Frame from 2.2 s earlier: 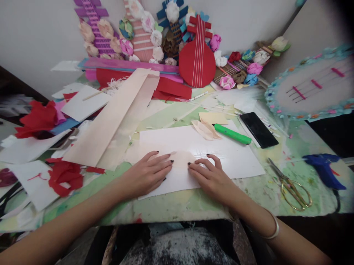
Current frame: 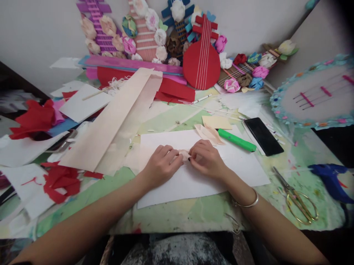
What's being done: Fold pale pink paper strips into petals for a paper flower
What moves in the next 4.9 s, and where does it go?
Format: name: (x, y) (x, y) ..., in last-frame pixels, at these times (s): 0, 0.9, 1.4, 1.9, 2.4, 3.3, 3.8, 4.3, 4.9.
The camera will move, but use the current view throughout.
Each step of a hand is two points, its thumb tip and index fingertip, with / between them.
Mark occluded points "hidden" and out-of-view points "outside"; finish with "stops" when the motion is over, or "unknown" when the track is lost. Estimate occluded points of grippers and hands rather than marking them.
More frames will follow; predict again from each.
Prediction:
left hand: (181, 161)/(182, 160) (176, 155)/(178, 158) (173, 157)/(175, 159) (172, 157)/(177, 160) (174, 159)/(175, 161) (174, 155)/(173, 157) (174, 156)/(174, 157) (180, 164)/(183, 162) (175, 167)/(183, 162)
right hand: (192, 157)/(194, 161) (200, 157)/(193, 158) (196, 158)/(193, 158) (197, 158)/(193, 159) (196, 159)/(195, 160) (195, 155)/(198, 160) (195, 156)/(198, 159) (193, 157)/(190, 160) (197, 164)/(188, 163)

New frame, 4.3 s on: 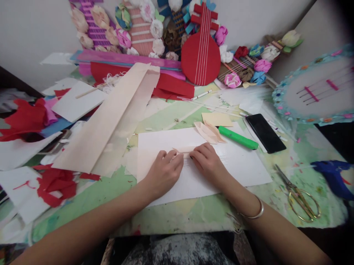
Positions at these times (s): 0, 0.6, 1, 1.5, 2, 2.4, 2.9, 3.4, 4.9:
pale pink folded paper petal: (206, 132) (206, 132) (206, 132) (205, 131) (190, 140) stops
left hand: (179, 164)/(183, 161) (175, 167)/(182, 162) (170, 165)/(174, 161) (176, 158)/(176, 144) (182, 153)/(180, 147) (185, 155)/(185, 145) (185, 149)/(184, 147) (181, 145)/(183, 143) (184, 152)/(183, 150)
right hand: (193, 156)/(190, 160) (197, 164)/(188, 163) (204, 162)/(195, 164) (194, 152)/(194, 142) (191, 150)/(194, 149) (193, 152)/(195, 150) (193, 153)/(194, 151) (199, 149)/(194, 145) (192, 154)/(193, 156)

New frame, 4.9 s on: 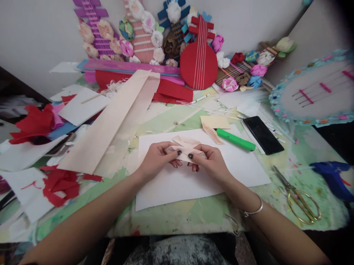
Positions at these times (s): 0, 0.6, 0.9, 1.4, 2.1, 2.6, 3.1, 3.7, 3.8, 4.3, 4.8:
left hand: (182, 153)/(181, 152) (184, 156)/(184, 157) (184, 154)/(182, 155) (178, 152)/(181, 149) (176, 154)/(177, 154) (181, 151)/(174, 154) (179, 150)/(174, 143) (179, 150)/(177, 144) (178, 149)/(176, 143) (186, 159)/(183, 146) (186, 161)/(187, 151)
right hand: (190, 155)/(191, 157) (188, 157)/(190, 155) (191, 155)/(191, 154) (198, 158)/(194, 152) (201, 160)/(200, 157) (199, 155)/(195, 157) (192, 155)/(191, 146) (193, 154)/(192, 153) (194, 154)/(193, 152) (185, 165)/(184, 157) (188, 163)/(188, 152)

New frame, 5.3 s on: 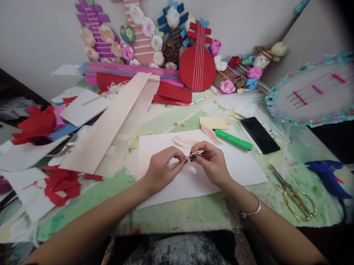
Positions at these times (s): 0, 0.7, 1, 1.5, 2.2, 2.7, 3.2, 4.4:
pale pink folded paper petal: (192, 155) (188, 155) (189, 155) (188, 149) (185, 147) (184, 147) (185, 147) (183, 155)
pale pink folded paper petal: (185, 141) (185, 141) (185, 141) (185, 141) (185, 141) (185, 141) (187, 142) (183, 158)
left hand: (183, 159)/(183, 162) (181, 156)/(182, 157) (182, 155)/(182, 157) (178, 149)/(176, 149) (170, 144)/(175, 142) (178, 148)/(176, 142) (174, 147)/(175, 145) (175, 150)/(176, 150)
right hand: (192, 156)/(192, 153) (195, 152)/(194, 153) (198, 151)/(196, 152) (202, 148)/(201, 148) (202, 147)/(199, 148) (194, 150)/(195, 152) (202, 144)/(195, 142) (191, 155)/(192, 155)

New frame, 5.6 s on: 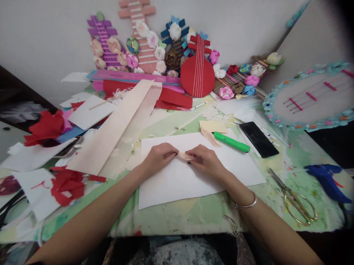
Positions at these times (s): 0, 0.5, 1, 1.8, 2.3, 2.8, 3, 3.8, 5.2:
pale pink folded paper petal: (184, 156) (185, 155) (184, 156) (195, 142) (209, 136) (205, 134) (206, 135) (209, 140) (209, 140)
pale pink folded paper petal: (185, 158) (185, 156) (184, 156) (195, 142) (209, 136) (205, 134) (206, 135) (210, 139) (210, 139)
pale pink paper square: (134, 160) (134, 160) (134, 160) (134, 160) (134, 160) (134, 160) (134, 160) (148, 164) (180, 169)
left hand: (176, 153)/(179, 153) (177, 155)/(183, 155) (174, 155)/(178, 155) (172, 151)/(176, 149) (173, 153)/(178, 152) (174, 154)/(178, 153) (166, 147)/(171, 146) (151, 153)/(152, 150) (183, 159)/(180, 154)
right hand: (190, 160)/(186, 155) (190, 159)/(187, 153) (193, 156)/(193, 157) (204, 144)/(203, 143) (222, 139)/(217, 139) (210, 141)/(210, 142) (214, 141)/(212, 140) (202, 145)/(200, 138) (187, 160)/(190, 162)

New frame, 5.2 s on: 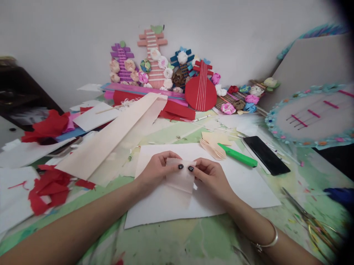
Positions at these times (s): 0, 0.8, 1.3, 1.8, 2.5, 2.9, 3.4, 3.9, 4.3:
pale pink paper square: (180, 175) (186, 178) (185, 167) (185, 173) (183, 188) stops
left hand: (184, 167)/(180, 162) (180, 160)/(179, 158) (174, 161)/(180, 162) (174, 177)/(177, 179) (176, 180)/(182, 183) (176, 178)/(183, 174) (179, 184)/(185, 174) (178, 183)/(183, 181) (177, 180)/(185, 176)
right hand: (189, 168)/(191, 172) (196, 163)/(195, 163) (200, 170)/(193, 168) (195, 179)/(190, 182) (193, 180)/(186, 180) (191, 181)/(186, 183) (192, 182)/(186, 183) (191, 184)/(186, 186) (195, 179)/(187, 180)

